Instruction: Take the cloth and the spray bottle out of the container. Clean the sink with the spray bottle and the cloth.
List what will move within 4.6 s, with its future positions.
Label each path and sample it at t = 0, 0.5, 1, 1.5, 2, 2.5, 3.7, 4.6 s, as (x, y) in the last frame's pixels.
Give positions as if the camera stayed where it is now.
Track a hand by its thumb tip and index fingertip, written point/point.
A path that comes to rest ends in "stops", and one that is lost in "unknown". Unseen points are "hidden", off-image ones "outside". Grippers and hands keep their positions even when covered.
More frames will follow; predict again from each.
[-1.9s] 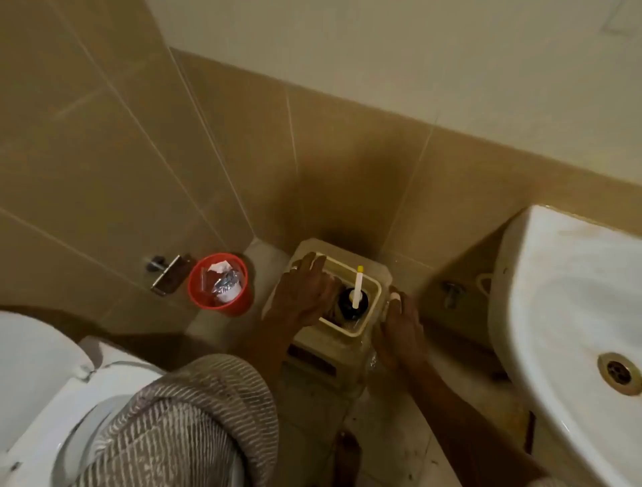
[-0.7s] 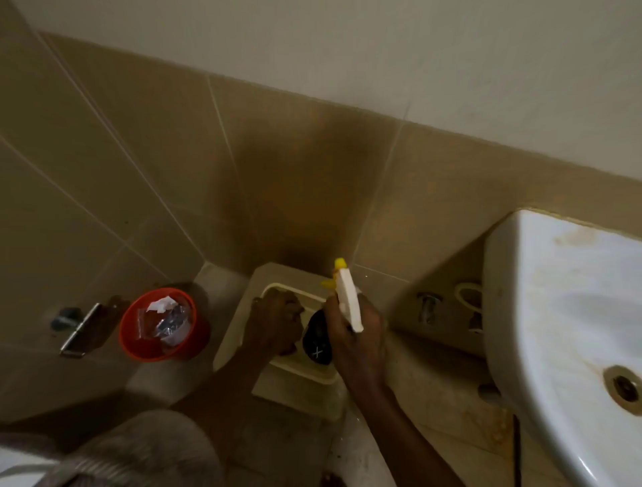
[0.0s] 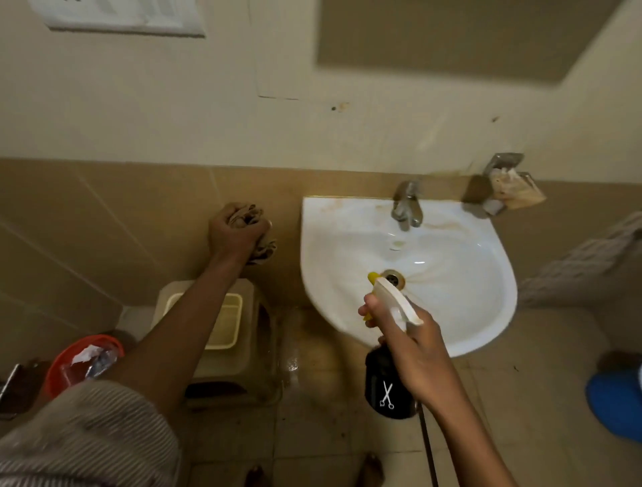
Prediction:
black spray bottle with white and yellow trigger: (388, 359) (435, 312) (439, 295) (417, 264) (427, 257) (443, 255) (445, 272) (456, 267)
brown cloth: (251, 233) (327, 219) (361, 211) (381, 218) (332, 221) (358, 216) (350, 238) (397, 226)
left hand: (271, 224)/(258, 213) (327, 228)/(315, 193) (357, 221)/(364, 199) (394, 231)/(393, 214) (340, 229)/(326, 212) (364, 229)/(356, 202) (353, 227)/(342, 224) (403, 235)/(407, 227)
right hand: (376, 294)/(365, 303) (418, 259)/(409, 278) (426, 245)/(420, 263) (409, 219)/(400, 225) (417, 212)/(414, 219) (438, 213)/(429, 223) (434, 222)/(425, 235) (461, 221)/(445, 225)

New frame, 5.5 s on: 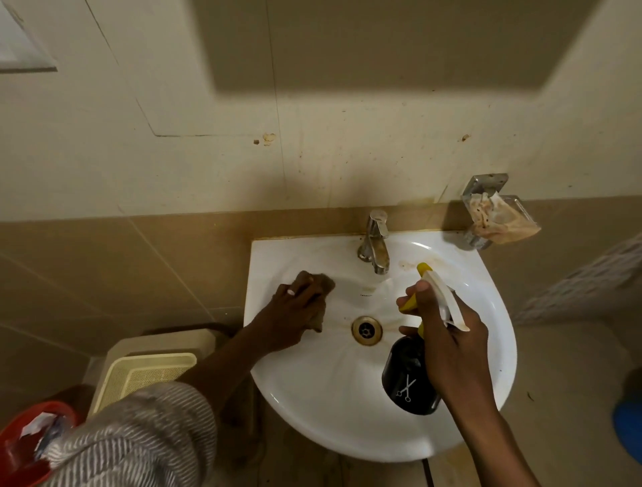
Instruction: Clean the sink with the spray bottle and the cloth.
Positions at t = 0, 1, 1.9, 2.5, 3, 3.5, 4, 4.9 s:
black spray bottle with white and yellow trigger: (416, 353) (495, 439) (500, 407) (506, 468) outside outside (528, 472) outside
brown cloth: (316, 297) (389, 389) (429, 403) (312, 403) (477, 418) (489, 351) (394, 341) (526, 388)
left hand: (306, 323)/(321, 301) (397, 366)/(400, 372) (445, 386)/(447, 400) (323, 408)/(324, 404) (494, 431)/(475, 406) (471, 340)/(486, 326) (398, 354)/(395, 326) (526, 387)/(518, 390)
right hand: (427, 286)/(408, 288) (449, 352)/(441, 381) (476, 324)/(460, 341) (472, 375)/(450, 400) (570, 442)/(553, 475) outside/(609, 418) (497, 383)/(493, 415) outside

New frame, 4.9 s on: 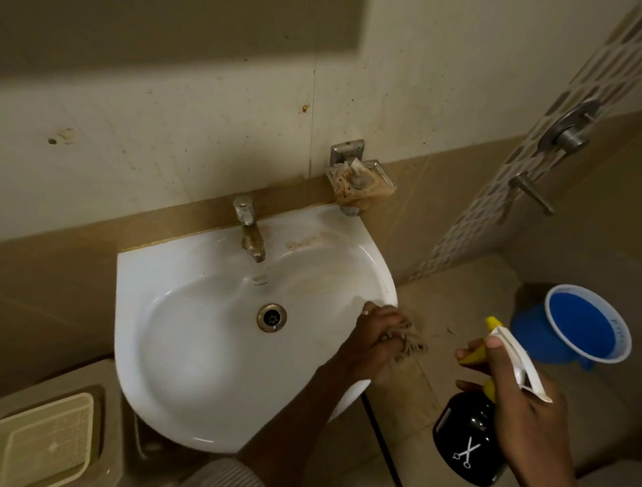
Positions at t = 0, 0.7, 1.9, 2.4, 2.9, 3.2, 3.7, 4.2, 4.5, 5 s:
black spray bottle with white and yellow trigger: (478, 415) (510, 475) outside (444, 428) (456, 394) (438, 373) (362, 322) (387, 328) (452, 336) (477, 346)
brown cloth: (400, 336) (344, 345) (343, 412) (304, 309) (366, 276) (378, 271) (288, 240) (338, 232) (410, 276) (321, 236)
left hand: (399, 336)/(396, 339) (340, 334)/(349, 336) (350, 410)/(341, 417) (292, 301)/(285, 295) (379, 270)/(358, 264) (381, 271)/(369, 251) (298, 247)/(286, 227) (352, 249)/(346, 231) (415, 279)/(415, 274) (328, 238)/(324, 226)
right hand: (497, 338)/(469, 335) (543, 385)/(516, 374) (564, 407)/(512, 401) (468, 350)/(430, 347) (478, 346)/(451, 332) (442, 308)/(426, 293) (346, 259)/(340, 276) (389, 268)/(378, 277) (476, 272)/(457, 268) (512, 280)/(484, 272)

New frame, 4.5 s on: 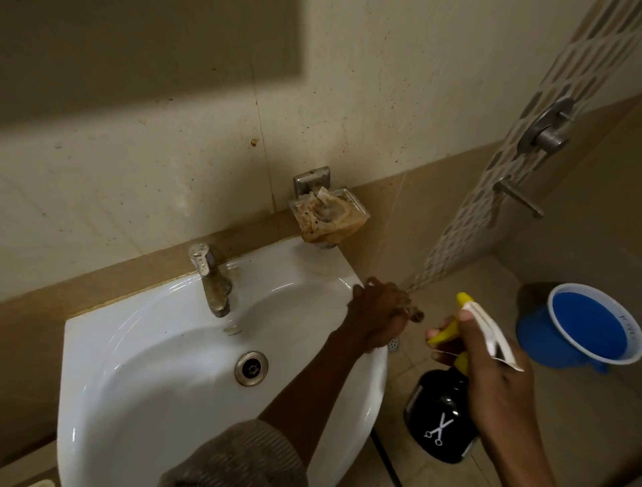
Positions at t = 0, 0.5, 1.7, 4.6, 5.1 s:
black spray bottle with white and yellow trigger: (447, 393) (477, 414) outside hidden hidden
brown cloth: (397, 308) (294, 275) outside hidden hidden
left hand: (403, 312)/(402, 304) (302, 276)/(297, 263) (213, 479)/(219, 481) unknown
right hand: (465, 312)/(444, 306) (507, 328)/(474, 314) (402, 398)/(379, 413) unknown

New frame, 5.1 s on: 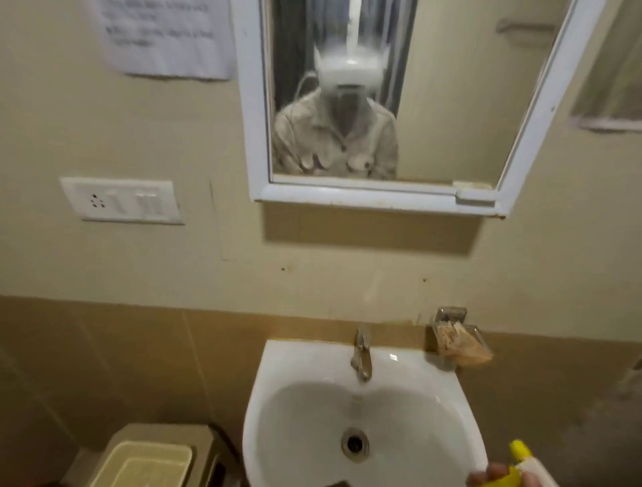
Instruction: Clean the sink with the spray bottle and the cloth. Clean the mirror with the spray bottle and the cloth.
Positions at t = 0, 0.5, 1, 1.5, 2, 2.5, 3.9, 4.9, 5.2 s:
black spray bottle with white and yellow trigger: hidden (277, 294) outside outside (201, 14) (232, 136) outside hidden outside
brown cloth: hidden (78, 206) outside outside outside (250, 108) outside outside outside
left hand: outside (39, 188)/(57, 151) outside outside outside (253, 144)/(268, 127) outside outside outside

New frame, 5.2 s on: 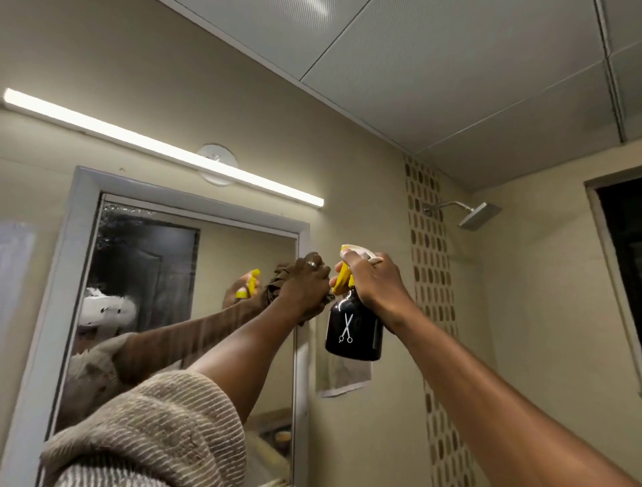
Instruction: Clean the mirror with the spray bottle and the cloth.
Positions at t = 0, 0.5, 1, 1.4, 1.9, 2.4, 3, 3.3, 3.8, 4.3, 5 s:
black spray bottle with white and yellow trigger: (354, 313) (363, 370) (379, 441) outside outside outside outside outside outside outside (95, 378)
brown cloth: (305, 284) (295, 450) (312, 380) (286, 478) outside outside outside outside outside (208, 349) (41, 363)
left hand: (325, 299)/(329, 282) (326, 456)/(323, 441) (319, 398)/(332, 379) outside outside outside outside outside outside (226, 358)/(240, 342) (21, 423)/(71, 370)
right hand: (345, 253)/(335, 279) (352, 302)/(343, 329) (360, 366)/(353, 393) (343, 450)/(342, 483) outside outside outside outside outside (308, 414)/(291, 434) (119, 285)/(85, 314)

